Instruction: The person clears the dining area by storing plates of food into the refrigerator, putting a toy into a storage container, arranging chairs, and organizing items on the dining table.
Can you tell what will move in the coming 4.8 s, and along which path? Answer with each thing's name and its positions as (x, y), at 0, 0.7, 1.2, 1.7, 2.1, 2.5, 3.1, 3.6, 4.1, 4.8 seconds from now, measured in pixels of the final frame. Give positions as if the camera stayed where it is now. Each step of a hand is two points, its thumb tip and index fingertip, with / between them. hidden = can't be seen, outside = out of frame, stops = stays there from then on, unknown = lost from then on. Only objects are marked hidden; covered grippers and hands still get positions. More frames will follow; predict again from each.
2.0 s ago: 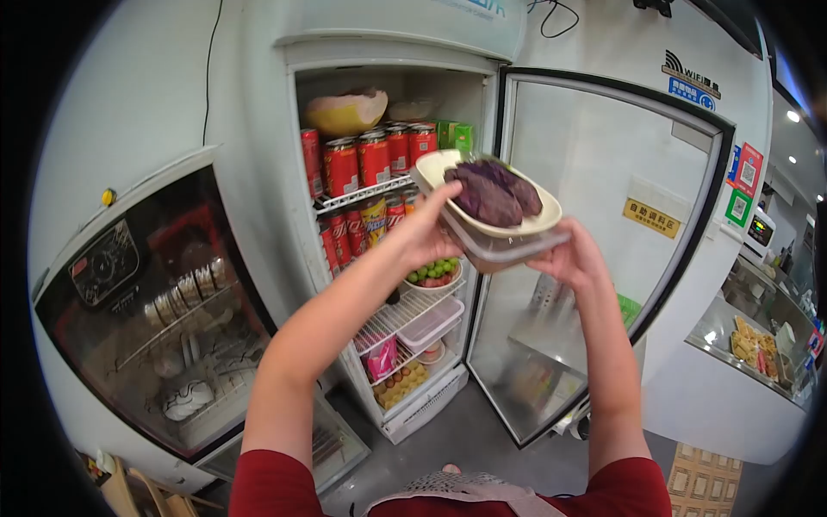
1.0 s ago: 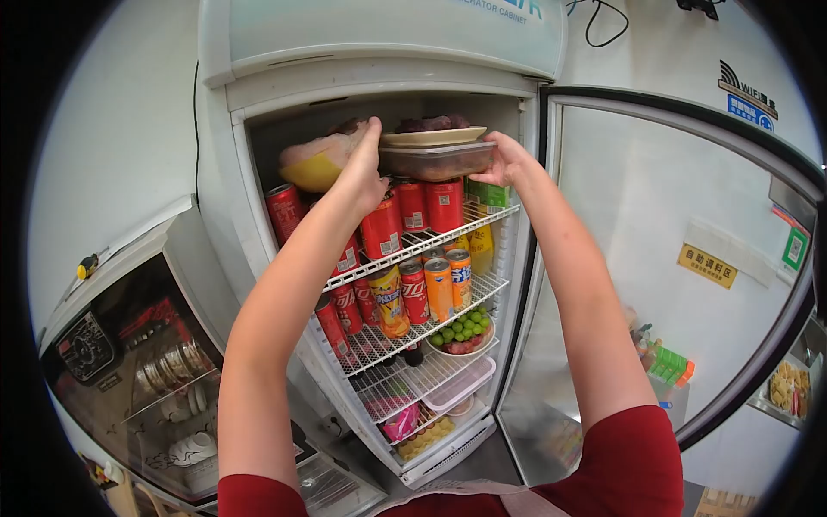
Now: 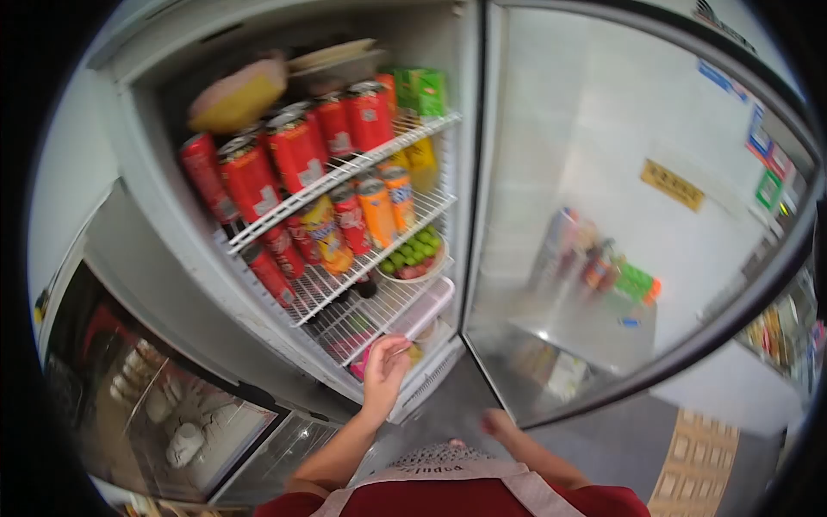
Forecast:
glass refrigerator door: (620, 220) (526, 305) hidden hidden hidden hidden hidden hidden hidden hidden
left hand: (407, 359)/(402, 340) (460, 478)/(443, 454) (332, 381)/(315, 360) (522, 453)/(524, 436) (654, 429)/(653, 426) (737, 434)/(738, 433) (750, 430)/(747, 430) unknown
right hand: (489, 410)/(486, 409) (495, 460)/(491, 450) outside outside outside outside unknown

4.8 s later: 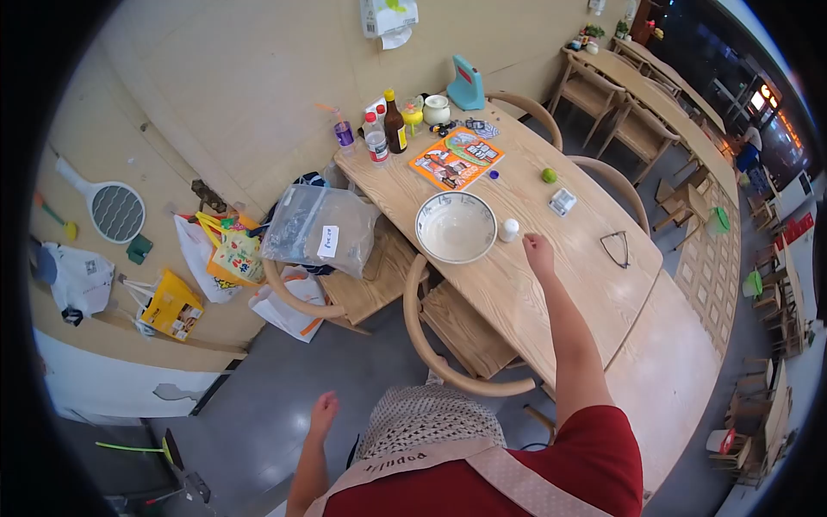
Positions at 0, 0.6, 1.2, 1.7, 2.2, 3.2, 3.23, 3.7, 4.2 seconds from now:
purple-labelled drink bottle with orange straw: (342, 131) (342, 131) (340, 127) (346, 141) (417, 180) (403, 173) stops
small purple bottle cap: (494, 174) (494, 174) (501, 169) (457, 165) hidden hidden hidden hidden hidden
left hand: (331, 399)/(329, 392) (349, 240)/(353, 237) (350, 127)/(329, 121) (359, 145)/(347, 128) (432, 193)/(416, 155) (416, 189)/(408, 163) (416, 186)/(407, 161) (412, 178)/(399, 159) (368, 239)/(347, 220)
right hand: (524, 240)/(525, 237) (501, 185)/(507, 179) (498, 174)/(502, 172) (465, 169)/(464, 165) (412, 179)/(414, 152) (501, 238)/(494, 236) (499, 245)/(492, 242) (486, 269)/(480, 272) (431, 292)/(427, 292)

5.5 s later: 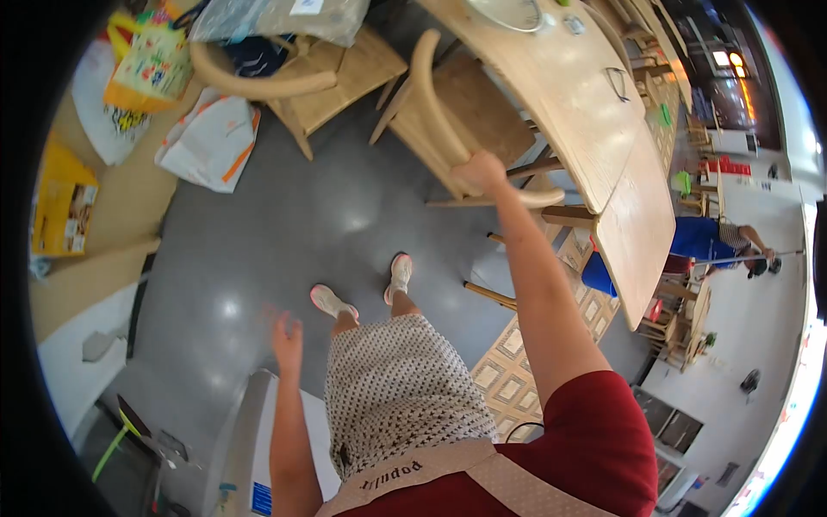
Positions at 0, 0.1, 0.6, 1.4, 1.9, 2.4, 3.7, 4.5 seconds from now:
small purple bottle cap: hidden hidden (499, 181) (499, 181) (499, 181) (477, 233) (605, 329) hidden
wooden chair with curved backrest: (465, 123) (452, 137) (359, 238) (326, 299) (309, 359) (309, 359) (309, 359) hidden
left hand: (296, 323)/(286, 314) (322, 311)/(312, 299) (299, 317)/(285, 312) (240, 446)/(225, 459) (261, 474)/(264, 502) (269, 472)/(270, 500) outside/(244, 513) unknown
right hand: (455, 173)/(468, 165) (440, 200)/(450, 189) (377, 346)/(367, 330) (498, 232)/(498, 232) (501, 190)/(504, 182) (470, 238)/(472, 232) (666, 405)/(666, 379) unknown

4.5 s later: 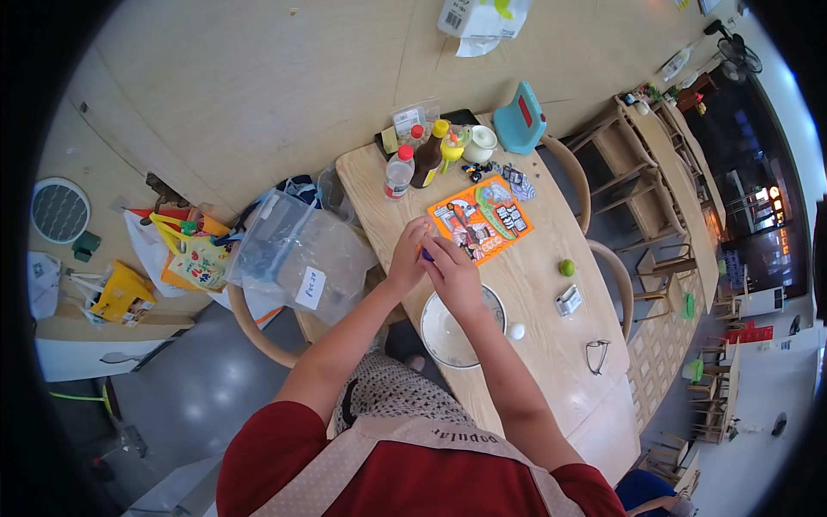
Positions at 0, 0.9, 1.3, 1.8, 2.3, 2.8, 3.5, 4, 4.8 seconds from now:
purple-labelled drink bottle with orange straw: (420, 252) (433, 249) (442, 248) (450, 246) (432, 248) (441, 257) (365, 183) (368, 131) (369, 135)
small purple bottle cap: (428, 255) (441, 240) (452, 238) hidden hidden hidden (365, 171) (362, 110) (362, 108)
small green citrus fruit: (566, 268) (566, 268) (566, 268) (566, 268) (566, 268) (566, 268) (566, 268) (559, 261) (355, 242)
left hand: (435, 245)/(435, 232) (439, 239)/(442, 229) (445, 251)/(453, 228) (452, 247)/(461, 229) (444, 253)/(445, 233) (446, 278)/(449, 263) (384, 189)/(359, 172) (373, 136)/(354, 121) (379, 231)/(366, 225)
right hand: (426, 265)/(427, 242) (440, 247)/(446, 229) (447, 247)/(454, 229) (451, 253)/(458, 236) (447, 250)/(443, 233) (443, 256)/(450, 249) (505, 269)/(514, 263) (550, 260)/(562, 251) (543, 170)/(544, 167)

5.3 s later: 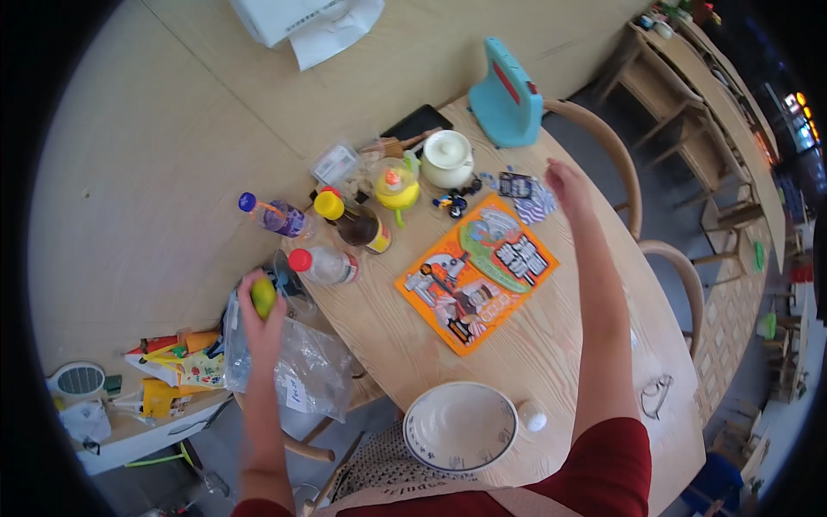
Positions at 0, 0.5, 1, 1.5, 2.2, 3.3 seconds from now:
small green citrus fruit: (262, 297) (332, 139) (325, 156) (366, 145) (390, 143) (390, 143)
small red-capped condiment bottle: (331, 194) (331, 194) (331, 194) (331, 194) (294, 247) (292, 259)
large white bowl with blue pattern: (460, 427) (460, 427) (460, 427) (460, 427) (460, 427) (435, 423)
left hand: (280, 299)/(261, 278) (337, 152)/(344, 128) (329, 173)/(334, 148) (342, 152)/(353, 131) (300, 253)/(291, 238) (333, 385)/(342, 362)
right hand: (554, 169)/(547, 165) (597, 301)/(570, 276) (596, 336)/(573, 314) (576, 381)/(563, 364) (535, 395)/(520, 384) (481, 457)/(477, 451)

